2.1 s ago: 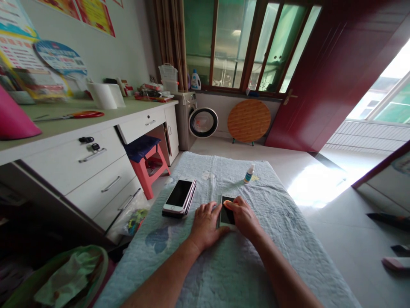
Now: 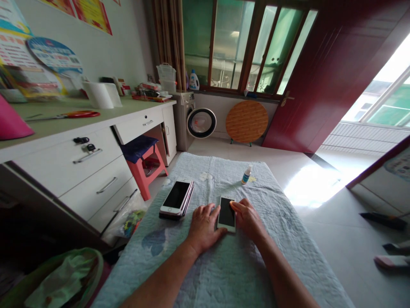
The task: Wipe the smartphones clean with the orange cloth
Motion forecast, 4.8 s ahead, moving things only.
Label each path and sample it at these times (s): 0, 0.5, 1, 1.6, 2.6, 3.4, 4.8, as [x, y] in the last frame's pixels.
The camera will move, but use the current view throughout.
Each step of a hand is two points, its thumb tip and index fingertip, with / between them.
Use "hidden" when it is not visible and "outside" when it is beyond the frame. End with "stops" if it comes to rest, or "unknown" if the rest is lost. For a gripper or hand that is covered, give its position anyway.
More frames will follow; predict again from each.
left hand: [228, 229]/[221, 207] [229, 231]/[227, 212] [231, 232]/[229, 213] [232, 233]/[230, 217] [228, 233]/[227, 215] [228, 233]/[229, 215] [231, 232]/[225, 214]
right hand: [235, 209]/[230, 211] [234, 206]/[230, 204] [236, 204]/[232, 206] [234, 202]/[229, 203] [236, 201]/[232, 203] [234, 200]/[229, 202] [228, 201]/[223, 202]

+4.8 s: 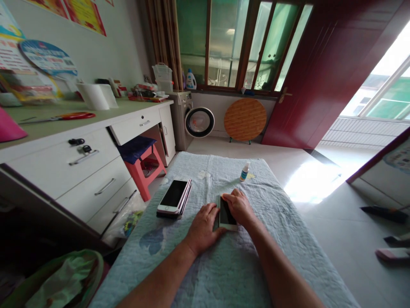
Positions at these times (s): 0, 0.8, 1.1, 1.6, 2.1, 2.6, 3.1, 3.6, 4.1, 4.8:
orange cloth: [224, 196] [223, 217] [223, 197] [222, 196] [234, 195] [231, 197] [230, 195] [217, 195] [228, 194] [223, 207]
right hand: [226, 198]/[222, 200] [226, 216]/[220, 222] [225, 199]/[221, 199] [225, 198]/[220, 199] [235, 198]/[233, 200] [233, 199]/[229, 202] [231, 197]/[228, 198] [218, 199]/[216, 200] [231, 199]/[227, 199] [226, 207]/[220, 211]

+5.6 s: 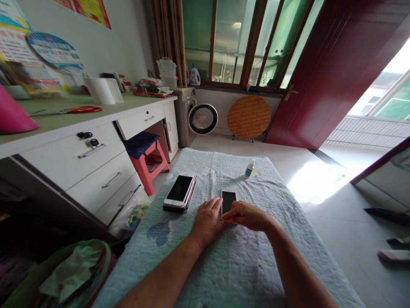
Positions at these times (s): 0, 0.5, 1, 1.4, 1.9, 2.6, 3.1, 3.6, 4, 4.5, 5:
orange cloth: [227, 220] [232, 195] [229, 202] [234, 193] [237, 218] [237, 202] [238, 210] [229, 210] [235, 193] [224, 189] [232, 192]
right hand: [229, 222]/[227, 228] [234, 196]/[229, 195] [231, 204]/[226, 205] [236, 196]/[232, 195] [240, 221]/[234, 221] [240, 203]/[237, 209] [240, 211]/[236, 216] [233, 211]/[226, 215] [236, 195]/[232, 196] [227, 194]/[226, 198] [233, 192]/[232, 198]

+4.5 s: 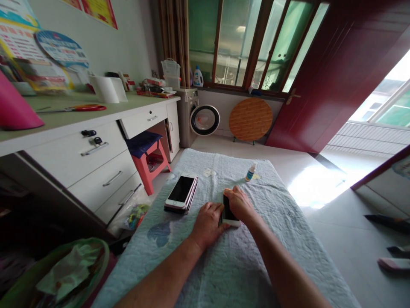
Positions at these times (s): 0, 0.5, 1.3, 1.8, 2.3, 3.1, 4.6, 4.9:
orange cloth: [225, 192] [233, 194] [224, 190] [231, 191] [238, 198] [244, 223] [222, 198] [222, 200]
right hand: [228, 196]/[227, 200] [234, 195]/[232, 200] [224, 190]/[222, 192] [232, 191]/[230, 193] [238, 199]/[237, 206] [245, 224]/[244, 234] [222, 208]/[221, 210] [223, 204]/[220, 205]

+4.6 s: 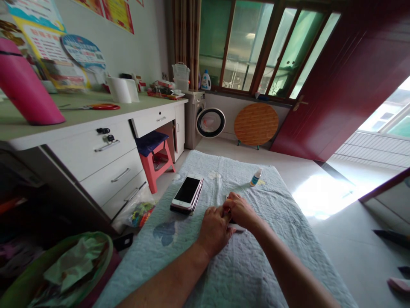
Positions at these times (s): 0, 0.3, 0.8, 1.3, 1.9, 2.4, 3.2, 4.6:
orange cloth: [227, 202] [226, 203] [226, 202] [228, 220] [233, 224] [230, 212] [233, 216] [243, 221]
left hand: [235, 230]/[234, 215] [235, 230]/[234, 217] [235, 230]/[233, 218] [230, 226]/[226, 202] [238, 226]/[233, 214] [236, 227]/[231, 204] [235, 228]/[232, 211] [232, 228]/[232, 212]
right hand: [226, 212]/[225, 214] [227, 207]/[225, 209] [227, 206]/[224, 208] [227, 223]/[226, 226] [236, 226]/[233, 235] [235, 221]/[227, 216] [237, 224]/[232, 226] [251, 226]/[243, 230]

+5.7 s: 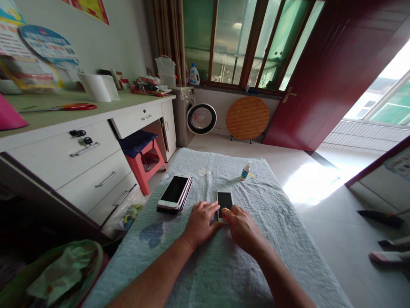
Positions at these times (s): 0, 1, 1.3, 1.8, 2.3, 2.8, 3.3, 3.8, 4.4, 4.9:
orange cloth: [225, 212] [220, 222] [227, 224] [236, 226] [234, 224] [221, 223] [229, 226] stops
left hand: [224, 224]/[222, 207] [221, 222]/[221, 207] [221, 223]/[221, 207] [219, 223]/[221, 207] [217, 218]/[221, 207] stops
right hand: [229, 219]/[225, 223] [225, 226]/[222, 232] [233, 226]/[227, 232] [241, 229]/[235, 233] [235, 224]/[233, 224] [221, 221]/[222, 225] [236, 232]/[228, 228] [232, 222]/[233, 225] stops

